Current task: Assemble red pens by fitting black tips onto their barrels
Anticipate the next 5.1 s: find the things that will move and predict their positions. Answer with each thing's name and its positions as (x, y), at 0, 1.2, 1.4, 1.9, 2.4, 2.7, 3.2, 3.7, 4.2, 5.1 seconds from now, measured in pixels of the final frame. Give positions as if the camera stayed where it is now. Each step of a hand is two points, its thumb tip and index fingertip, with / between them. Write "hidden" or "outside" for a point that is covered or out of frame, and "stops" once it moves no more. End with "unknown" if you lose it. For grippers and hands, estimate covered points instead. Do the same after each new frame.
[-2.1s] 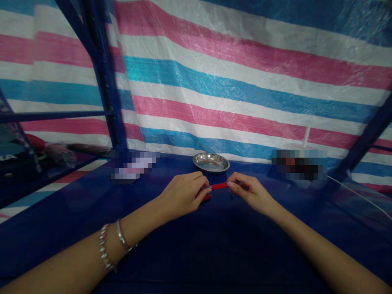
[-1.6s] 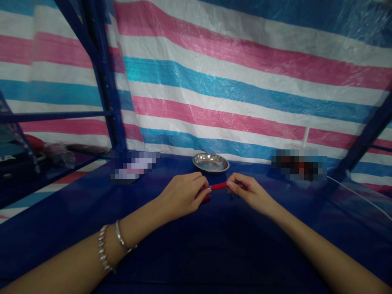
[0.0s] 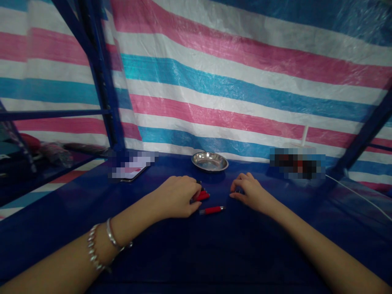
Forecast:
red pen: (203, 197) (208, 192) (212, 189) stops
left hand: (198, 202)/(194, 202) (204, 195)/(198, 198) (207, 193)/(201, 195) (207, 192)/(203, 195) stops
right hand: (232, 194)/(232, 192) (227, 185)/(226, 184) (226, 185)/(225, 184) (225, 188)/(224, 184) (225, 190)/(226, 185) (224, 190)/(226, 186) (224, 191)/(225, 187) (223, 193)/(225, 188) (223, 189)/(225, 189) (225, 184)/(224, 191)

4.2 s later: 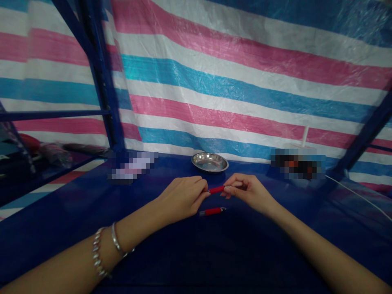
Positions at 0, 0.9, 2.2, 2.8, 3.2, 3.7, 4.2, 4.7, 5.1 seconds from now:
red pen: (215, 190) (214, 189) (215, 189) (210, 197) (210, 200) stops
left hand: (208, 194)/(205, 195) (208, 192)/(203, 194) (208, 193)/(203, 195) (204, 198)/(201, 198) (204, 200)/(202, 200) (202, 193)/(197, 192) (197, 198)/(193, 195) (194, 198)/(191, 197) (196, 194)/(193, 196)
right hand: (224, 190)/(225, 190) (225, 185)/(224, 192) (225, 187)/(225, 190) (230, 190)/(226, 182) (233, 192)/(227, 189) (236, 193)/(228, 192) (237, 194)/(228, 191) (239, 194)/(229, 192) (233, 192)/(227, 188)

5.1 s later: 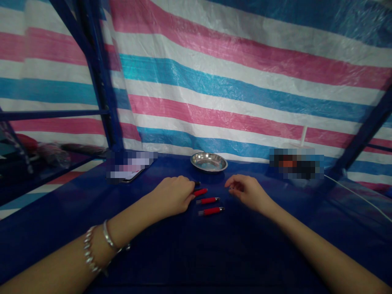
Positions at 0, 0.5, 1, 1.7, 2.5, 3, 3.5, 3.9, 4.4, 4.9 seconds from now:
red pen: (200, 192) (209, 189) stops
left hand: (195, 194)/(192, 195) (202, 193)/(200, 195) stops
right hand: (232, 191)/(226, 188) (223, 194)/(224, 186) (224, 190)/(225, 185) (223, 189)/(224, 185) (221, 192)/(220, 189) (221, 193)/(220, 191) (220, 192)/(220, 186) (221, 191)/(220, 186) (221, 189)/(223, 196) (221, 190)/(221, 192)

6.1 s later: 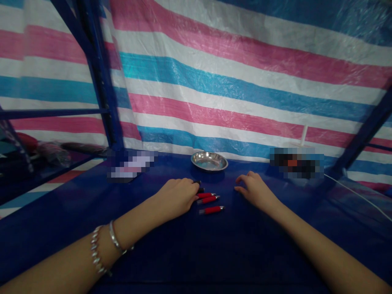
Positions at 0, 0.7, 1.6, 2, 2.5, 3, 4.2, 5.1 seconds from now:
black pen: (201, 189) (201, 189) (199, 189) (209, 186) (212, 188) stops
left hand: (199, 195)/(195, 195) (192, 192)/(191, 189) (192, 190)/(191, 190) (201, 189)/(200, 190) (203, 192)/(201, 192) stops
right hand: (236, 187)/(237, 183) (237, 189)/(237, 188) (230, 182)/(228, 181) (224, 188)/(223, 184) (222, 189)/(222, 185) (222, 190)/(221, 187) (222, 191)/(222, 187) (221, 186)/(223, 193)

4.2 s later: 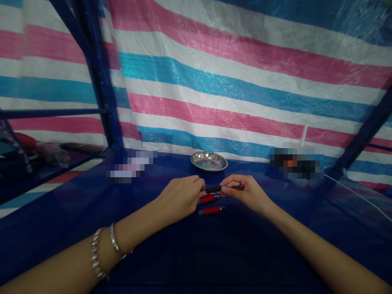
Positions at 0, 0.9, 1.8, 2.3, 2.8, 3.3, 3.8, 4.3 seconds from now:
black pen: (212, 189) (212, 189) (212, 188) (212, 188) (212, 189) (212, 188) (202, 187) (200, 192)
left hand: (203, 193)/(202, 193) (203, 192)/(203, 194) (203, 190)/(202, 192) (202, 190)/(202, 192) (203, 191)/(202, 192) (203, 190)/(202, 191) (195, 189)/(193, 190) (192, 192)/(191, 192)
right hand: (221, 191)/(221, 188) (221, 186)/(222, 193) (223, 186)/(222, 188) (223, 189)/(221, 188) (223, 187)/(224, 193) (223, 189)/(223, 193) (232, 181)/(231, 180) (240, 190)/(242, 187)

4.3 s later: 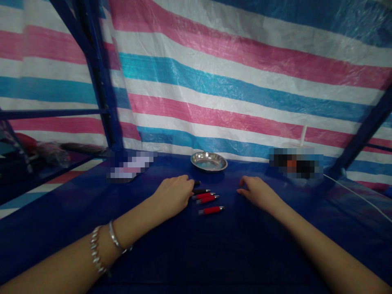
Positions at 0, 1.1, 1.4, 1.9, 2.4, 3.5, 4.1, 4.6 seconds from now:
black pen: (197, 185) (192, 185) (192, 184) (212, 184) (214, 185) stops
left hand: (192, 192)/(191, 192) (186, 185)/(182, 185) (186, 184)/(183, 185) (203, 186)/(203, 188) (204, 188)/(204, 189) (203, 188)/(203, 189) (203, 189)/(203, 190) (202, 189)/(203, 192)
right hand: (239, 190)/(241, 187) (240, 187)/(238, 188) (237, 185)/(236, 186) (225, 183)/(225, 182) (225, 183)/(224, 181) (224, 185)/(225, 182) (224, 188)/(225, 184) (224, 188)/(224, 185)

